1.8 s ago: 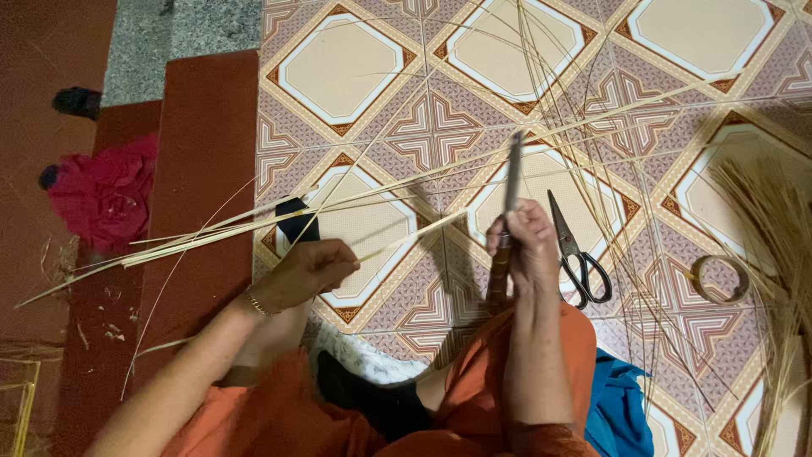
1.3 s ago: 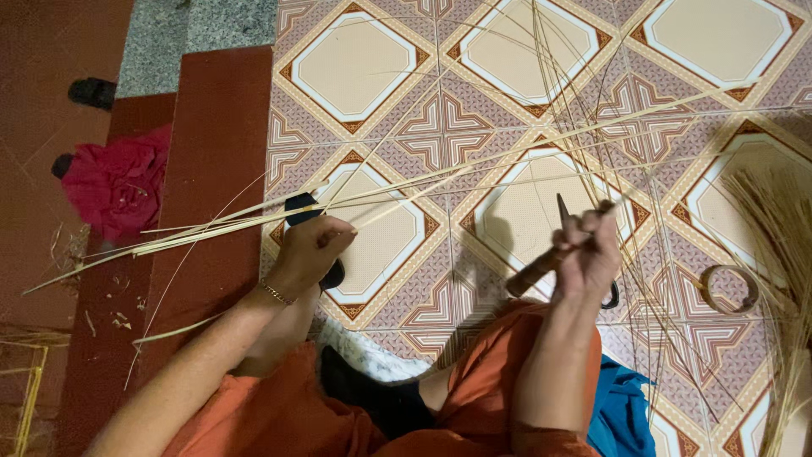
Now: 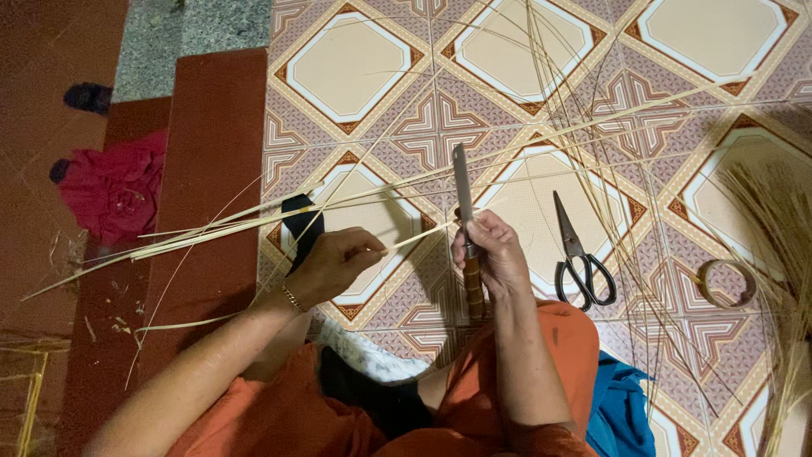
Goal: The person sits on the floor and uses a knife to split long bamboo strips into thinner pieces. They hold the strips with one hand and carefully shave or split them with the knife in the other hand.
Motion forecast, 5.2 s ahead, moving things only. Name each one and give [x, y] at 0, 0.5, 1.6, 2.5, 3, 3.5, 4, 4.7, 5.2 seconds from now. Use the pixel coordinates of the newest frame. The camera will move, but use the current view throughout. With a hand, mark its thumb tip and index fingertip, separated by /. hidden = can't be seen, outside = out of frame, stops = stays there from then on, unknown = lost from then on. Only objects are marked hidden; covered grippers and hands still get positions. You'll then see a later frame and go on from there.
wooden-handled knife: [468, 231] [479, 224] [455, 212] [498, 229] [500, 223] [497, 222] [500, 221] [496, 222] [492, 220]
tapered bamboo strip: [180, 236] [180, 236] [180, 236] [180, 236] hidden hidden hidden [114, 241] [130, 241]
left hand: [380, 257]/[381, 252] [363, 255]/[365, 251] [670, 277]/[703, 279] [303, 199]/[300, 189] [299, 188]/[284, 183] [291, 183]/[274, 165] [258, 197]/[257, 195] [244, 188]/[248, 191] [223, 241]/[215, 244]
right hand: [468, 222]/[470, 227] [482, 213]/[477, 206] [461, 216]/[454, 218] [501, 209]/[501, 203] [498, 206]/[503, 203] [495, 205]/[500, 200] [497, 202]/[501, 201] [491, 206]/[496, 200] [488, 204]/[494, 192]

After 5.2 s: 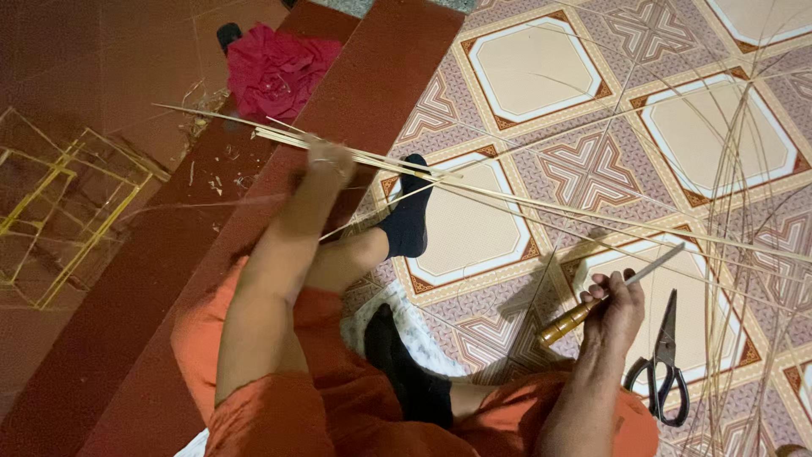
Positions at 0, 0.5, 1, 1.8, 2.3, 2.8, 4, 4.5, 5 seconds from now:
wooden-handled knife: [609, 293] [599, 299] [606, 319] [639, 322] [636, 320] [635, 316] [549, 289] [561, 291] [606, 290]
tapered bamboo strip: [289, 136] [317, 145] [466, 175] [372, 140] [349, 126] stops
long pale bamboo strip: hidden hidden hidden hidden [471, 199] [455, 192] [734, 239] [638, 259] [629, 266]
left hand: [352, 176]/[343, 174] [462, 178]/[459, 180] [579, 266]/[579, 262] [489, 178]/[487, 168] [461, 175]/[450, 167] [474, 155]/[468, 159] [510, 260]/[509, 262] [511, 266]/[505, 269] [477, 263]/[466, 265]
right hand: [616, 277]/[626, 268] [618, 275]/[632, 259] [646, 307]/[614, 267] [682, 307]/[656, 277] [667, 300]/[650, 280] [668, 296]/[650, 275] [547, 281]/[549, 258] [558, 281]/[560, 265] [606, 285]/[613, 267]

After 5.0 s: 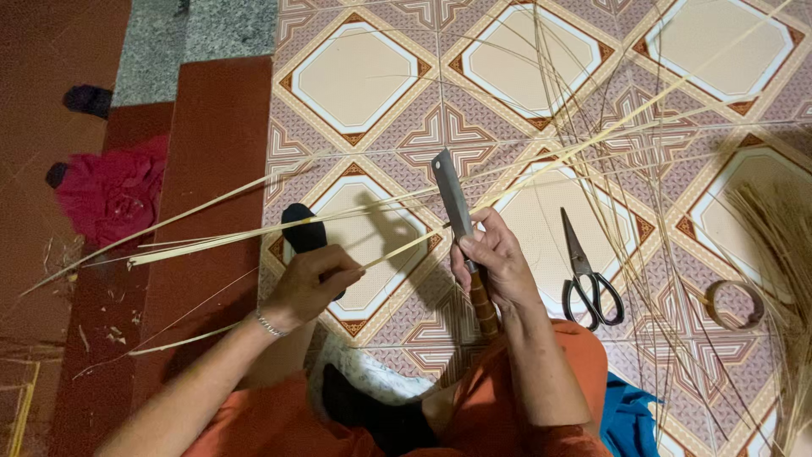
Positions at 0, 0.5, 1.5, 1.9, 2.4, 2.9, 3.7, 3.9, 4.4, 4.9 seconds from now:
wooden-handled knife: [466, 244] [413, 278] [481, 237] [426, 265] [443, 253] [478, 235] [442, 254] [468, 237] [481, 232] [415, 268]
long pale bamboo strip: [476, 213] [468, 215] [453, 226] [456, 216] [418, 243] [422, 235] [405, 247] [402, 245] [392, 243] [356, 263]
left hand: [360, 275]/[354, 282] [386, 270]/[392, 270] [353, 278]/[359, 281] [374, 270]/[381, 264] [369, 272]/[377, 269] [342, 274]/[352, 274] [365, 270]/[376, 261] [354, 271]/[365, 271] [344, 268]/[352, 267] [374, 261]/[381, 254]
right hand: [462, 240]/[463, 221] [409, 275]/[407, 258] [478, 235]/[480, 213] [420, 264]/[423, 246] [438, 249]/[439, 238] [477, 230]/[481, 214] [434, 249]/[440, 241] [466, 233]/[471, 222] [473, 225]/[479, 213] [410, 262]/[410, 248]

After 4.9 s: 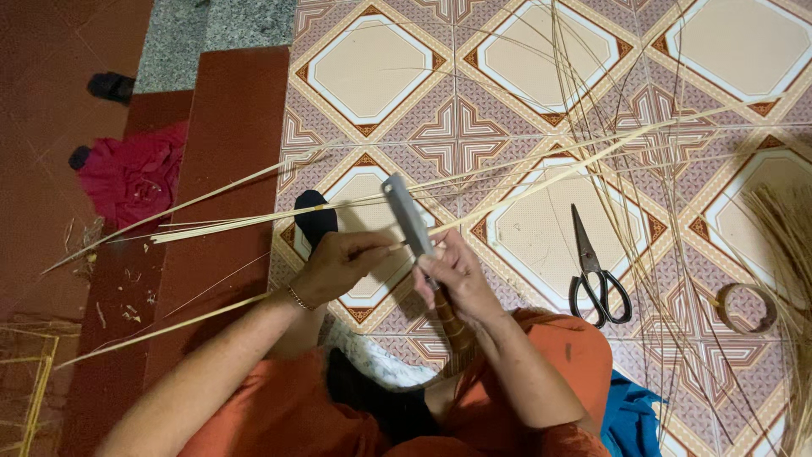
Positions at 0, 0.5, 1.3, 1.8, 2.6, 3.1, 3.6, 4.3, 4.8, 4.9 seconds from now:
wooden-handled knife: [426, 263] [480, 233] [428, 263] [466, 241] [498, 236] [501, 247] [574, 233] [543, 221] [532, 238] [525, 243]
long pale bamboo strip: [368, 255] [362, 251] [327, 269] [318, 264] [236, 273] [274, 291] [315, 250] [363, 203] [282, 218] [276, 216]
left hand: [386, 254]/[393, 247] [357, 257]/[365, 257] [391, 252]/[399, 246] [372, 251]/[378, 253] [357, 237]/[359, 234] [378, 247]/[372, 251] [413, 231]/[411, 241] [399, 202]/[400, 198] [383, 229]/[384, 227] [400, 239]/[407, 235]
right hand: [421, 256]/[423, 243] [479, 229]/[485, 216] [419, 258]/[419, 247] [464, 235]/[467, 226] [500, 227]/[494, 179] [507, 235]/[512, 178] [619, 220]/[582, 175] [574, 205]/[530, 176] [496, 229]/[491, 225] [486, 237]/[481, 232]

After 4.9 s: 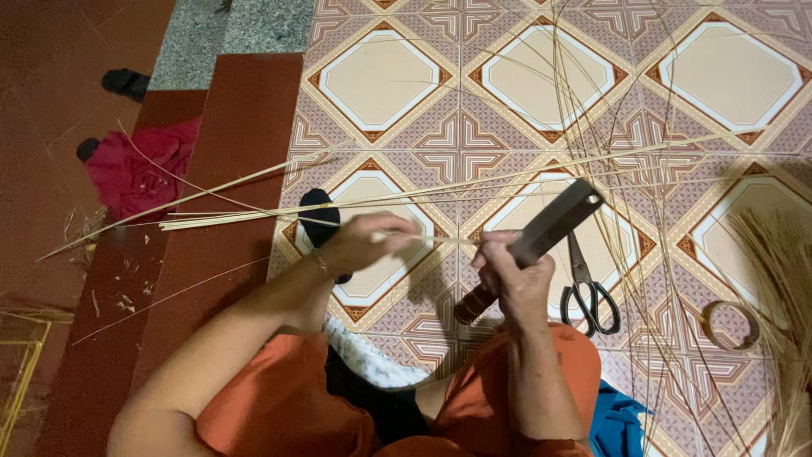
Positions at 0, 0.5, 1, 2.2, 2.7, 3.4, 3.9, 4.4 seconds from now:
wooden-handled knife: [529, 251] [499, 265] [486, 298] [502, 307] stops
left hand: [405, 242]/[411, 240] [459, 245]/[463, 245] [467, 249]/[464, 246] [473, 259]/[472, 257] [473, 259]/[471, 257] [473, 261]/[472, 261] [475, 265]/[474, 265] [477, 267]/[476, 267]
right hand: [492, 245]/[487, 239] [525, 236]/[486, 239] [515, 278]/[476, 241] [532, 282]/[480, 258] [530, 283]/[481, 253] [533, 282]/[480, 254] [533, 285]/[483, 257] [529, 294]/[484, 259]

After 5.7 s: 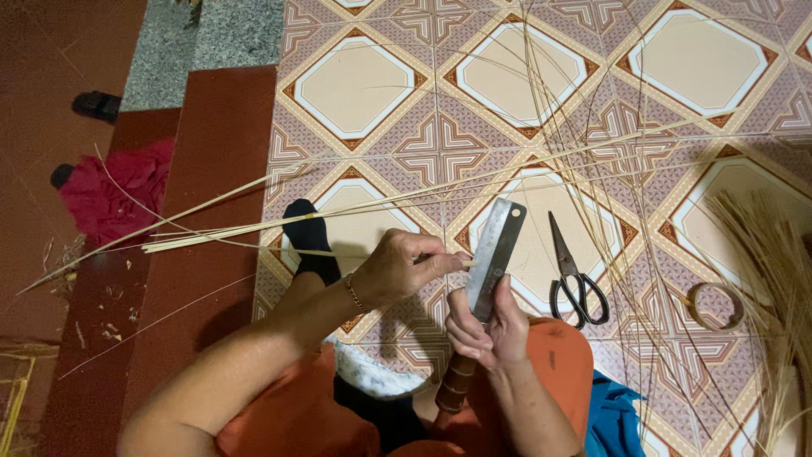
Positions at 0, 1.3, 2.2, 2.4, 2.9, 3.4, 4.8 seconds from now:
wooden-handled knife: [480, 305] [480, 295] [468, 284] [462, 287] [458, 284] [472, 271] [480, 287]
long pale bamboo strip: [266, 248] [271, 247] [267, 241] [269, 239] [264, 229] [222, 212] [283, 234]
left hand: [460, 268]/[443, 271] [447, 268]/[443, 266] [455, 266]/[434, 264] [464, 271]/[425, 271] [458, 257]/[433, 268] [435, 237]/[429, 247] [440, 245]/[441, 244]
right hand: [512, 274]/[459, 266] [509, 276]/[450, 259] [492, 256]/[454, 254] [483, 259]/[444, 258] [475, 253]/[448, 266] [489, 233]/[466, 243] [499, 251]/[462, 250]

